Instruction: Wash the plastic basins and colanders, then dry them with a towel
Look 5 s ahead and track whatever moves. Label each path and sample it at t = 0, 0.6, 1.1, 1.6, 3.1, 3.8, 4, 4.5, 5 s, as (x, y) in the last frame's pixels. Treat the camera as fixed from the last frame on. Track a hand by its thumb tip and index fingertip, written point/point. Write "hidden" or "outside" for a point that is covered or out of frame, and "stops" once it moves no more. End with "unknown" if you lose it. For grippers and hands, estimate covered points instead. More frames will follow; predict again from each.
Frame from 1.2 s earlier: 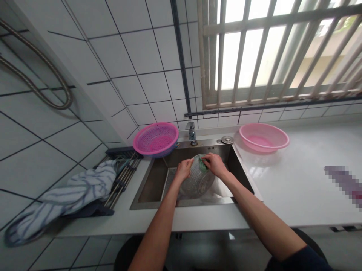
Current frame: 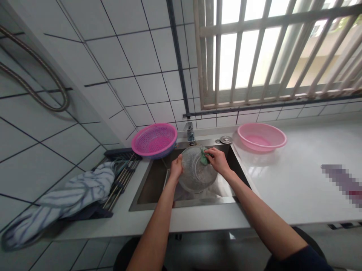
green scouring cloth: (204, 158) (207, 169) (211, 172) (211, 165) (214, 154) (213, 160) (205, 162) (213, 156) (198, 159)
left hand: (181, 153)/(182, 163) (175, 153)/(178, 164) (175, 154)/(177, 165) (176, 154)/(178, 164) (185, 155)/(186, 162) (193, 164)/(196, 160) (195, 161)/(196, 163) (192, 158)/(191, 166) (192, 158)/(190, 167)
right hand: (206, 156)/(202, 155) (209, 168)/(206, 168) (212, 170)/(210, 170) (212, 162)/(210, 161) (215, 152)/(212, 151) (214, 157)/(211, 155) (205, 162)/(202, 160) (213, 153)/(211, 151) (199, 160)/(195, 159)

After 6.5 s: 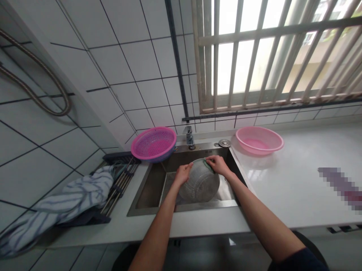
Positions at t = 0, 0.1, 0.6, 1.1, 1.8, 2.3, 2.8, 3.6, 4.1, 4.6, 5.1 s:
translucent white plastic colander: (200, 181) (199, 181) (199, 175) (194, 166) (196, 166) (201, 173) (178, 155) (158, 142) (154, 142) stops
green scouring cloth: (207, 164) (202, 163) (205, 161) (213, 159) (216, 162) (222, 171) (217, 170) hidden hidden (198, 179) (188, 182)
left hand: (192, 161)/(190, 171) (192, 162)/(190, 172) (187, 159)/(187, 168) (174, 159)/(177, 165) (174, 159)/(179, 165) (187, 159)/(185, 169) (153, 149)/(149, 159) (155, 142)/(151, 144) (160, 153)/(157, 148) (197, 173)/(205, 166) (198, 168)/(199, 166)
right hand: (208, 160)/(205, 159) (203, 164)/(200, 163) (206, 158)/(203, 157) (215, 156)/(213, 156) (217, 158)/(216, 159) (221, 163)/(221, 169) (218, 170)/(215, 167) (213, 153)/(215, 166) (211, 158)/(213, 165) (207, 164)/(204, 163) (241, 150)/(250, 146)

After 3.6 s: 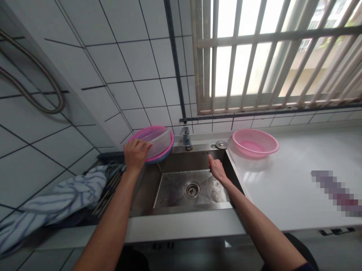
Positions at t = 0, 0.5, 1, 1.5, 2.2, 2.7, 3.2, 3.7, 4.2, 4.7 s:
green scouring cloth: hidden hidden (193, 181) (183, 184) (180, 184) (184, 186) (201, 190) (227, 147) (191, 140) (199, 138)
light pink plastic basin: (255, 143) (255, 143) (255, 143) (254, 144) (206, 159) (197, 155) (202, 158) (197, 165) (195, 181) (197, 179)
left hand: (150, 143)/(147, 145) (155, 154)/(153, 149) (193, 175)/(200, 168) (194, 170)/(194, 168) (188, 162)/(189, 167) (190, 171)/(191, 172) (193, 171)/(195, 171) (184, 172)/(183, 165) (182, 176)/(185, 167) (185, 178)/(183, 171)
right hand: (209, 155)/(211, 168) (207, 160)/(208, 167) (202, 166)/(200, 165) (237, 153)/(246, 148) (225, 156)/(228, 161) (210, 172)/(211, 172) (201, 186)/(202, 183) (222, 147)/(225, 148) (185, 134)/(186, 134) (197, 140)/(197, 139)

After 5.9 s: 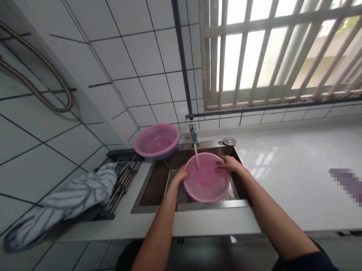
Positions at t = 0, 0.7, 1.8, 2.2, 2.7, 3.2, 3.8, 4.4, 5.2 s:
green scouring cloth: (223, 161) (223, 147) (213, 154) (205, 160) (199, 175) (199, 171) (206, 160) (210, 164) (213, 163)
light pink plastic basin: (206, 178) (205, 176) (206, 176) (214, 175) (215, 173) (217, 173) (218, 173) (206, 164) (208, 166)
left hand: (188, 175)/(192, 168) (189, 175)/(189, 167) (188, 169)/(192, 165) (198, 166)/(200, 164) (199, 162)/(200, 161) (200, 162)/(203, 159) (201, 161)/(203, 158) (194, 157)/(194, 153) (195, 158)/(195, 153)
right hand: (218, 166)/(217, 159) (224, 150)/(220, 144) (213, 157)/(212, 156) (202, 167)/(203, 166) (199, 178)/(201, 177) (199, 170)/(200, 170) (207, 155)/(207, 157) (211, 169)/(210, 164) (212, 168)/(210, 163)

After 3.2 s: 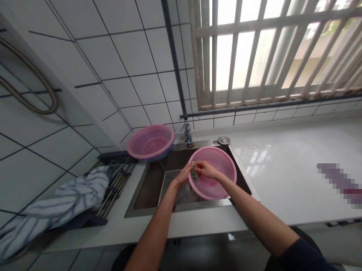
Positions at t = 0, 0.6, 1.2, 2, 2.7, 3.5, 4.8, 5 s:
green scouring cloth: (194, 172) (201, 160) (206, 164) (209, 163) (209, 163) (207, 163) (208, 169) (200, 164)
light pink plastic basin: (212, 173) (213, 173) (202, 164) (203, 166) (202, 164) (202, 165) (203, 168) (208, 174)
left hand: (195, 162)/(198, 159) (196, 162)/(199, 158) (189, 158)/(189, 153) (190, 158)/(190, 154) (187, 157)/(187, 152) (187, 157)/(188, 153) (189, 159)/(191, 154) (192, 161)/(195, 157)
right hand: (194, 170)/(196, 171) (202, 155)/(203, 157) (207, 169)/(206, 163) (208, 168)/(206, 163) (208, 170)/(206, 166) (208, 168)/(206, 167) (207, 172)/(207, 171) (201, 171)/(195, 168)

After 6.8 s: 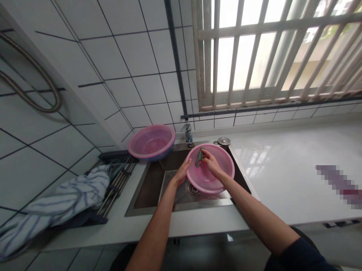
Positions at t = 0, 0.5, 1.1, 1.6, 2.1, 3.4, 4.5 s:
green scouring cloth: (199, 157) (203, 180) (200, 174) (201, 176) (213, 158) (197, 159) (197, 169)
light pink plastic basin: (210, 169) (201, 165) (200, 161) (200, 163) (200, 167) (207, 176) (207, 176)
left hand: (192, 159)/(194, 155) (188, 157)/(188, 152) (186, 156)/(186, 150) (187, 159)/(186, 151) (187, 163)/(188, 153) (190, 167)/(195, 159) (193, 167)/(196, 159)
right hand: (201, 161)/(199, 149) (204, 180)/(203, 182) (204, 179)/(202, 179) (204, 177)/(203, 177) (214, 162)/(211, 161) (201, 168)/(192, 162) (201, 168)/(194, 163)

